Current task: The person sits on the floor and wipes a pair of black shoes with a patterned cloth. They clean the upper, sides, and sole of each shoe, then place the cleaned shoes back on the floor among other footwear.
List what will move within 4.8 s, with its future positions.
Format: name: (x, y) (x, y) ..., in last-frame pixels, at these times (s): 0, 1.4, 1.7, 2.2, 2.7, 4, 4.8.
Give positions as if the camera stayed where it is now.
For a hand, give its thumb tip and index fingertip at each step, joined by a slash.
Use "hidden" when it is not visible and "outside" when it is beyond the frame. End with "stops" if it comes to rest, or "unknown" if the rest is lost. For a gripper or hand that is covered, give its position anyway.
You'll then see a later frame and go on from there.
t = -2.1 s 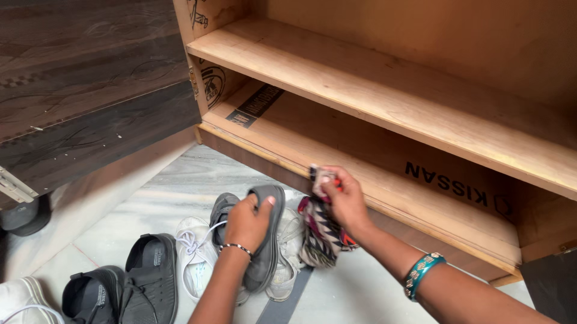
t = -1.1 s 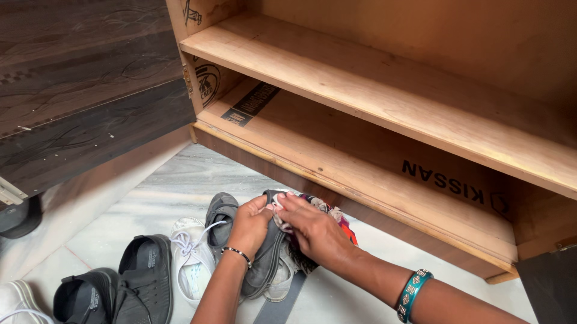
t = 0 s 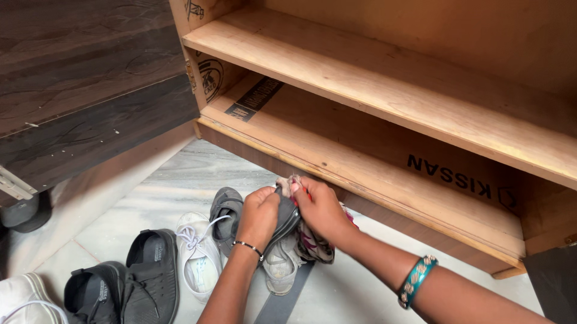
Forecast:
black lace-up shoe: (281, 221) (261, 216) (258, 216) (264, 214) (257, 216) (229, 219) (219, 243)
patterned cloth: (314, 236) (303, 236) (304, 238) (305, 238) (327, 216) (284, 230) (303, 225)
left hand: (275, 196)/(285, 201) (235, 179)/(243, 184) (238, 175)/(257, 187) (241, 180)/(255, 190) (210, 180)/(235, 175) (211, 154)/(219, 161) (208, 204)/(210, 210)
right hand: (296, 187)/(293, 196) (283, 187)/(269, 193) (270, 197)/(257, 194) (285, 192)/(281, 193) (274, 213)/(263, 186) (226, 170)/(214, 155) (236, 213)/(228, 194)

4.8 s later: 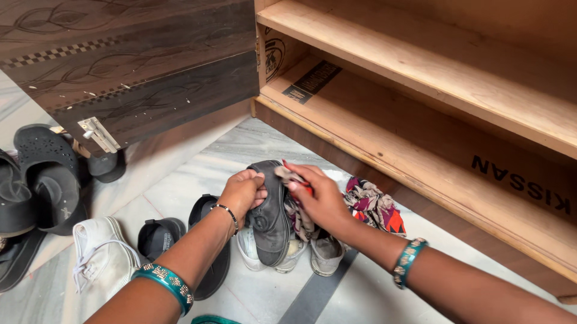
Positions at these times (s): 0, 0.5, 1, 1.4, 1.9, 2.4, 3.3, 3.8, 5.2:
black lace-up shoe: (270, 213) (265, 205) (272, 214) (271, 207) (274, 215) (276, 205) (275, 203) (271, 214) (270, 219)
left hand: (263, 176)/(264, 181) (251, 172)/(264, 172) (260, 162)/(277, 181) (251, 161)/(257, 170) (255, 162)/(281, 177) (250, 160)/(261, 172) (251, 161)/(260, 171) (268, 190)/(270, 171) (272, 201)/(271, 173)
right hand: (294, 186)/(287, 166) (294, 240)/(262, 219) (279, 197)/(268, 174) (298, 244)/(268, 232) (284, 203)/(271, 182) (297, 224)/(271, 218) (297, 230)/(270, 220) (285, 206)/(273, 186) (305, 202)/(286, 186)

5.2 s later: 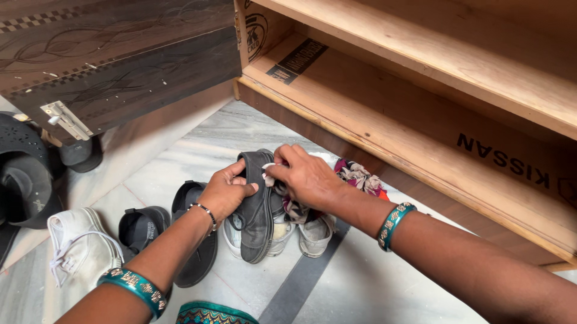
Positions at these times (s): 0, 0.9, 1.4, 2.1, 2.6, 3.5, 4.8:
black lace-up shoe: (256, 207) (255, 207) (258, 209) (260, 208) (264, 205) (257, 192) (277, 190)
patterned cloth: (347, 180) (344, 188) (351, 188) (351, 184) (341, 189) (338, 191) (347, 186)
left hand: (257, 189)/(256, 160) (255, 188)/(253, 161) (255, 188)/(258, 164) (259, 188)/(259, 160) (259, 179)/(261, 162) (264, 168)/(265, 147) (262, 187)/(281, 179)
right hand: (290, 188)/(270, 172) (283, 211)/(267, 202) (272, 176)/(266, 164) (277, 170)/(273, 163) (273, 223)/(264, 202) (269, 172)/(280, 156) (284, 168)/(274, 172)

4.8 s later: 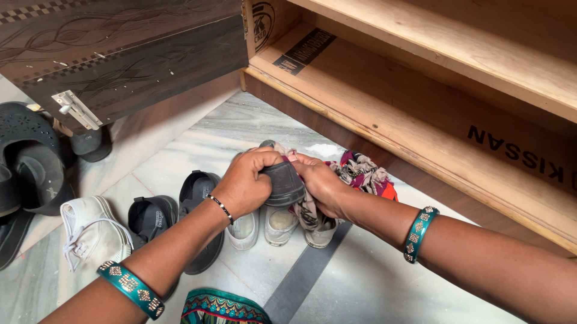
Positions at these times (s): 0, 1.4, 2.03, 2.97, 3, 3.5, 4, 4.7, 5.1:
black lace-up shoe: (282, 182) (273, 189) (273, 188) (280, 182) (279, 181) (285, 187) (284, 189) (286, 185) (283, 184)
patterned cloth: (353, 178) (350, 180) (346, 184) (359, 182) (359, 180) (353, 184) (344, 183) (327, 201) (353, 179)
left hand: (266, 179)/(286, 171) (259, 219)/(260, 213) (281, 216)/(279, 205) (283, 193)/(287, 191) (282, 189)/(290, 189) (259, 177)/(287, 199) (279, 190)/(285, 199) (290, 189)/(292, 190) (287, 191)/(294, 194)
right hand: (289, 160)/(279, 163) (296, 165)/(288, 163) (291, 214)/(285, 207) (300, 186)/(289, 177) (302, 179)/(291, 169) (295, 203)/(282, 196) (296, 160)/(292, 146) (312, 172)/(293, 159) (312, 196)/(289, 185)

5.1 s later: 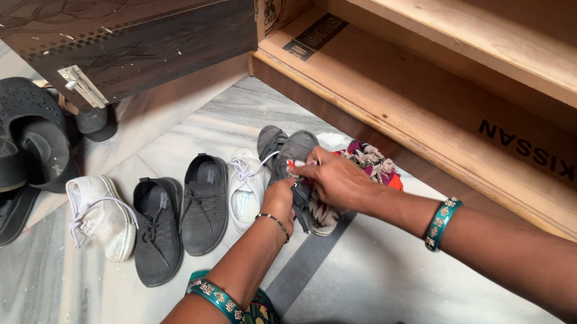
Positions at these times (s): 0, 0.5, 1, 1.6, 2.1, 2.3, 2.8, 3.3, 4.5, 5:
black lace-up shoe: (288, 172) (289, 171) (288, 172) (289, 174) (283, 167) (277, 149) (216, 44) outside outside outside
patterned cloth: (361, 168) (357, 173) (360, 169) (362, 168) (340, 183) (344, 170) (304, 115) (271, 105) (260, 71) (261, 80)
left hand: (292, 179)/(299, 182) (283, 179)/(283, 182) (286, 176)/(284, 177) (281, 173)/(288, 171) (270, 156)/(279, 152) (269, 127)/(281, 133) outside outside outside outside
right hand: (318, 184)/(295, 172) (313, 202)/(288, 190) (301, 175)/(293, 161) (303, 166)/(292, 158) (313, 144)/(306, 145) (340, 87)/(319, 84) outside outside outside outside

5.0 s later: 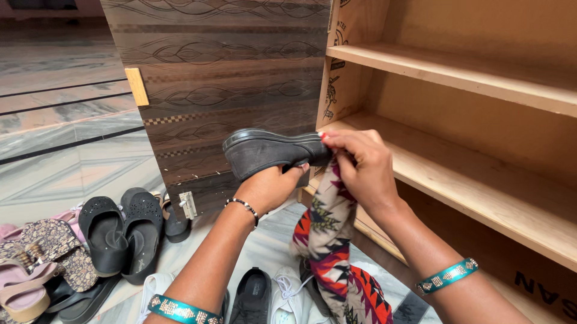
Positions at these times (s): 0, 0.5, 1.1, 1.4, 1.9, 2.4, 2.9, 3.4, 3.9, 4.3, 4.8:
black lace-up shoe: (274, 151) (275, 154) (277, 156) (276, 156) (275, 167) (283, 170) (279, 166) (281, 167) (281, 167) (275, 160) (275, 160)
patterned cloth: (331, 245) (335, 250) (333, 252) (334, 251) (335, 259) (339, 266) (342, 264) (345, 265) (344, 270) stops
left hand: (305, 167)/(305, 160) (305, 170)/(306, 163) (304, 172)/(305, 166) (306, 171)/(306, 165) (294, 188)/(288, 186) (311, 191)/(300, 193) (298, 186)/(290, 187) (300, 184)/(288, 189) (299, 181)/(291, 185) (293, 172)/(282, 178) (292, 173)/(282, 181)
right hand: (339, 149)/(330, 140) (333, 153)/(328, 147) (337, 153)/(333, 146) (334, 155)/(332, 145) (331, 173)/(329, 183) (324, 177)/(320, 178) (327, 185)/(321, 183) (333, 195)/(327, 192) (327, 189)/(327, 188) (330, 202)/(333, 198) (327, 196)/(331, 191)

